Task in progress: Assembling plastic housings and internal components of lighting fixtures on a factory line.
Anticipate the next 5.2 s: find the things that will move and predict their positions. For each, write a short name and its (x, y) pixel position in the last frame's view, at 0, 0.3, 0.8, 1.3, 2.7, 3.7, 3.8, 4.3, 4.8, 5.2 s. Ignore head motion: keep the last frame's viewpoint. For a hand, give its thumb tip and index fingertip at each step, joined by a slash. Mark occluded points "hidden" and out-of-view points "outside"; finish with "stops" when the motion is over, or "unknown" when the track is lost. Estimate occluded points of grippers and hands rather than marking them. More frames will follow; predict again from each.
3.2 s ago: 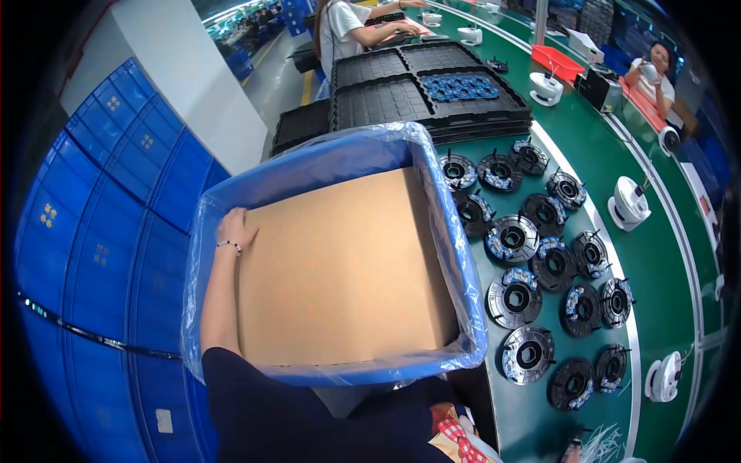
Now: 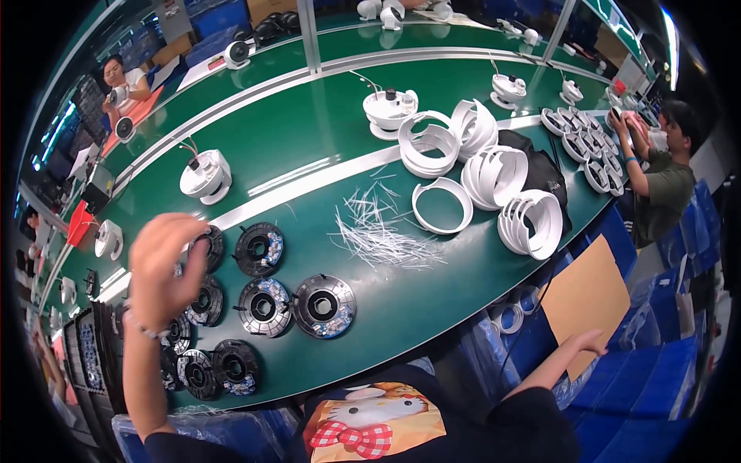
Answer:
black disc with circuit board: (323, 306) (332, 306) (342, 255) (320, 269) (317, 299) (306, 296) (305, 283) (240, 163) (230, 161) (245, 153)
white plastic housing ring: (442, 206) (422, 209) (420, 236) (384, 307) (270, 301) (279, 299) (279, 285) (242, 162) (233, 160) (245, 149)
left hand: (201, 249)/(204, 235) (324, 296)/(322, 271) (328, 249)/(326, 237) (296, 269)/(296, 253) (266, 280)/(300, 263) (270, 299)/(297, 265) (263, 277)/(287, 250) (217, 167)/(228, 163) (213, 162)/(220, 160) (219, 154)/(229, 149)
right hand: (596, 329)/(594, 338) (452, 234)/(457, 210) (433, 259)/(442, 262) (373, 340)/(383, 320) (310, 345)/(308, 252) (300, 336)/(312, 254) (305, 334)/(331, 253) (392, 386)/(411, 387) (404, 334)/(399, 336) (396, 328)/(394, 328)

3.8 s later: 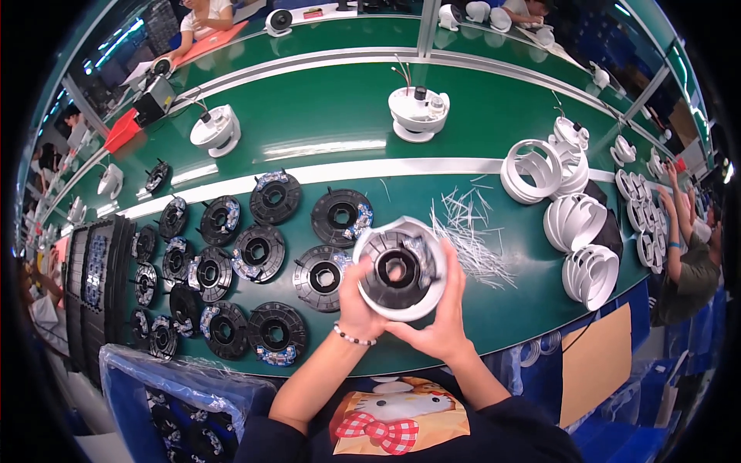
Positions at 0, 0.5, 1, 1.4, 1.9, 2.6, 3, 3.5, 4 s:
black disc with circuit board: (397, 270) (331, 117) (335, 110) (358, 106) (356, 111) (451, 135) stops
white plastic housing ring: (398, 270) (330, 117) (330, 111) (355, 105) (356, 113) (451, 137) stops
white plastic housing ring: hidden hidden hidden hidden hidden (602, 277) (598, 269) (591, 260) (417, 314)
left hand: (364, 253)/(391, 230) (301, 112)/(313, 112) (308, 105)/(315, 106) (326, 99)/(335, 98) (339, 109)/(342, 107) (441, 164)/(413, 130) (372, 229)/(349, 197) (344, 217)/(344, 203) (321, 262)/(300, 239)
right hand: (386, 324)/(453, 250) (422, 388)/(438, 392) (421, 335)/(414, 337) (417, 328)/(413, 327) (451, 345)/(449, 338) (620, 259)/(625, 247) (610, 247)/(615, 248) (618, 231)/(621, 224) (431, 287)/(433, 274)

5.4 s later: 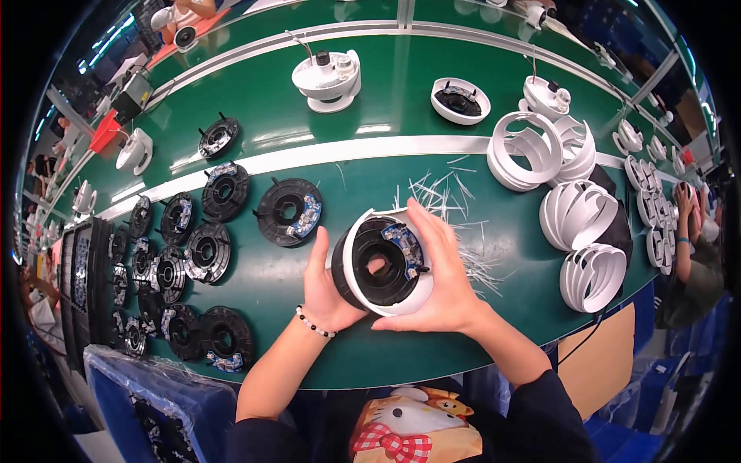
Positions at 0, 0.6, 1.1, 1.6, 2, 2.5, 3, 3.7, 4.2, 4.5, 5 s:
black disc with circuit board: (376, 265) (368, 274) (370, 282) (376, 266) (474, 89) (398, 93) stops
white plastic housing ring: (388, 263) (381, 279) (373, 285) (376, 265) (470, 91) (397, 95) stops
black disc with circuit board: (219, 138) (219, 138) (219, 138) (219, 138) (219, 138) (219, 138) (301, 114) (287, 173) (353, 236) (330, 272) (320, 267)
white plastic housing ring: hidden hidden (526, 146) (526, 146) (526, 146) (525, 148) (406, 287) (360, 316) (369, 228) (343, 266) (357, 250)
left hand: (320, 229)/(379, 221) (334, 234)/(382, 224) (316, 227)/(388, 236) (329, 244)/(367, 230) (325, 108)/(346, 110) (338, 96)/(322, 100) (282, 120)/(268, 116) (293, 202)/(277, 172) (361, 274)/(333, 206) (290, 231)/(341, 215) (292, 240)/(342, 212)
right hand: (384, 320)/(415, 209) (379, 336)/(405, 229) (389, 338)/(383, 241) (374, 322)/(398, 218) (496, 190)/(529, 162) (552, 139)/(557, 130) (437, 237)/(438, 231) (380, 360)/(337, 289) (370, 289)/(395, 161) (361, 324)/(366, 203) (359, 321)/(386, 191)

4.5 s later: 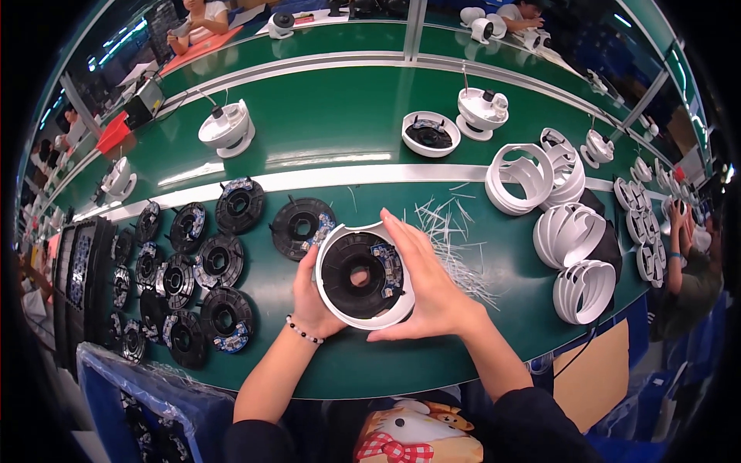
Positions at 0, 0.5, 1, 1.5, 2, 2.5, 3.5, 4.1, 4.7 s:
black disc with circuit board: (361, 275) (351, 273) (340, 281) (354, 282) (382, 135) (458, 143) stops
white plastic housing ring: (365, 275) (378, 262) (342, 285) (354, 284) (379, 136) (458, 145) stops
black disc with circuit board: (303, 228) (303, 228) (303, 228) (303, 228) (303, 228) (303, 228) hidden (312, 230) (328, 249)
white plastic housing ring: hidden hidden hidden hidden hidden (518, 166) hidden (400, 306) (379, 321)
left hand: (312, 244)/(360, 232) (314, 252)/(361, 230) (274, 251)/(353, 240) (310, 267)/(349, 244) (317, 126)/(334, 124) (303, 111)/(300, 111) (326, 66)/(322, 87) (305, 209)/(297, 191) (310, 221)/(310, 215)
right hand: (377, 332)/(390, 219) (377, 328)/(406, 210) (356, 334)/(363, 241) (358, 332)/(376, 233) (508, 159)/(516, 140) (532, 146)/(532, 142) (325, 168)/(322, 151) (416, 263)/(421, 257) (385, 352)/(376, 271)

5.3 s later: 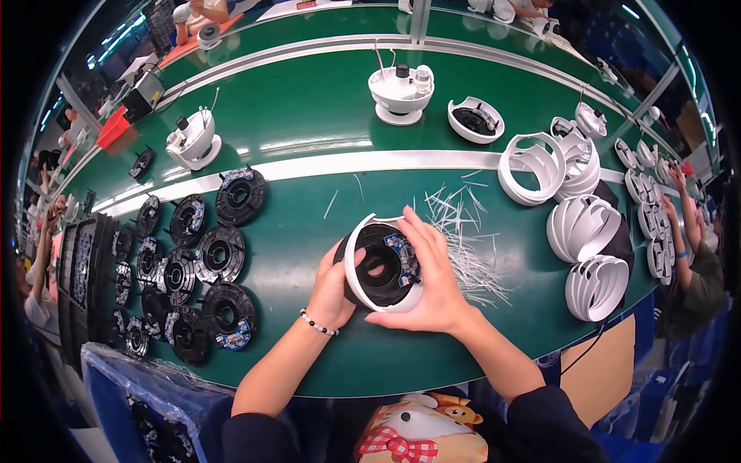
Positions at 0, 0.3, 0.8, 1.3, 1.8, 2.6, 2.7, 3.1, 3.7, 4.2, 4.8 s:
black disc with circuit board: (376, 266) (375, 268) (380, 270) (379, 280) (398, 150) (398, 119) stops
white plastic housing ring: (384, 264) (387, 264) (384, 271) (381, 280) (402, 151) (398, 121) stops
black disc with circuit board: (240, 196) (240, 196) (240, 196) (240, 196) (240, 196) (240, 196) (240, 196) (248, 201) (333, 246) (357, 251) (365, 285)
white plastic housing ring: (533, 164) (533, 164) (533, 164) (533, 164) (533, 164) (528, 162) (530, 163) (400, 251) (380, 318) (406, 248) (368, 283)
left hand: (363, 253)/(370, 232) (316, 236)/(375, 230) (334, 239)/(376, 231) (316, 245)/(376, 241) (338, 142)/(354, 144) (281, 200)/(248, 175) (271, 196)/(245, 170) (261, 228)/(258, 207) (321, 247)/(306, 215) (350, 245)/(344, 226) (311, 245)/(377, 243)
right hand: (377, 313)/(405, 217) (377, 314)/(406, 216) (367, 329)/(388, 233) (380, 330)/(382, 237) (446, 224)/(476, 183) (518, 187)/(518, 182) (519, 181)/(523, 177) (407, 304)/(410, 302) (383, 367)/(365, 290) (388, 297)/(444, 200) (365, 336)/(392, 228)

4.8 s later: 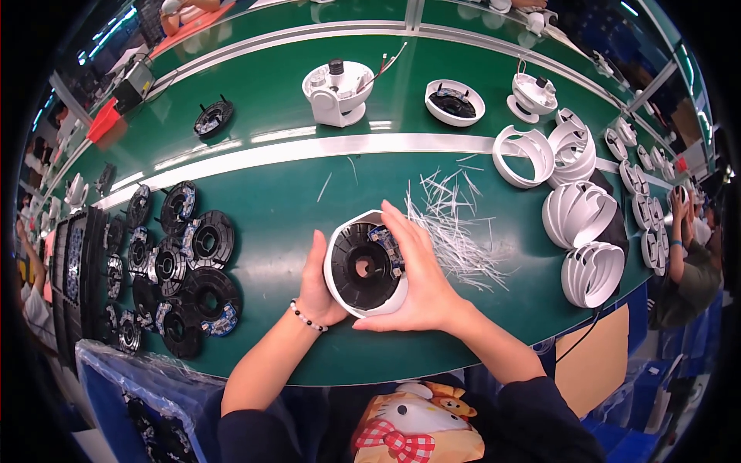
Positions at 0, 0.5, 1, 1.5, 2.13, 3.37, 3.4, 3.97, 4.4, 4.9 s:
black disc with circuit board: (365, 266) (367, 264) (371, 247) (394, 241) (411, 236) (443, 80) stops
white plastic housing ring: (367, 265) (367, 264) (372, 244) (396, 244) (412, 238) (443, 81) stops
black disc with circuit board: (213, 118) (213, 118) (213, 118) (213, 118) (213, 118) (213, 118) (213, 118) (329, 88) (292, 158) (273, 188)
white plastic housing ring: (523, 154) (523, 154) (523, 154) (523, 154) (523, 154) (518, 157) (519, 158) (465, 197) (370, 292) (425, 201)
left hand: (308, 227)/(375, 225) (337, 254)/(376, 229) (313, 214)/(361, 214) (331, 212)/(373, 224) (347, 223)/(379, 220) (343, 89)/(333, 85) (328, 85)/(322, 79) (321, 108)/(309, 104) (319, 182)/(302, 169) (310, 217)/(280, 186)
right hand: (364, 321)/(391, 208) (358, 315)/(389, 214) (369, 289)/(373, 236) (393, 276)/(397, 247) (397, 269)/(403, 248) (504, 183)/(509, 183) (503, 181)/(509, 179) (446, 257)/(456, 254) (368, 344)/(356, 310) (408, 249)/(455, 160)

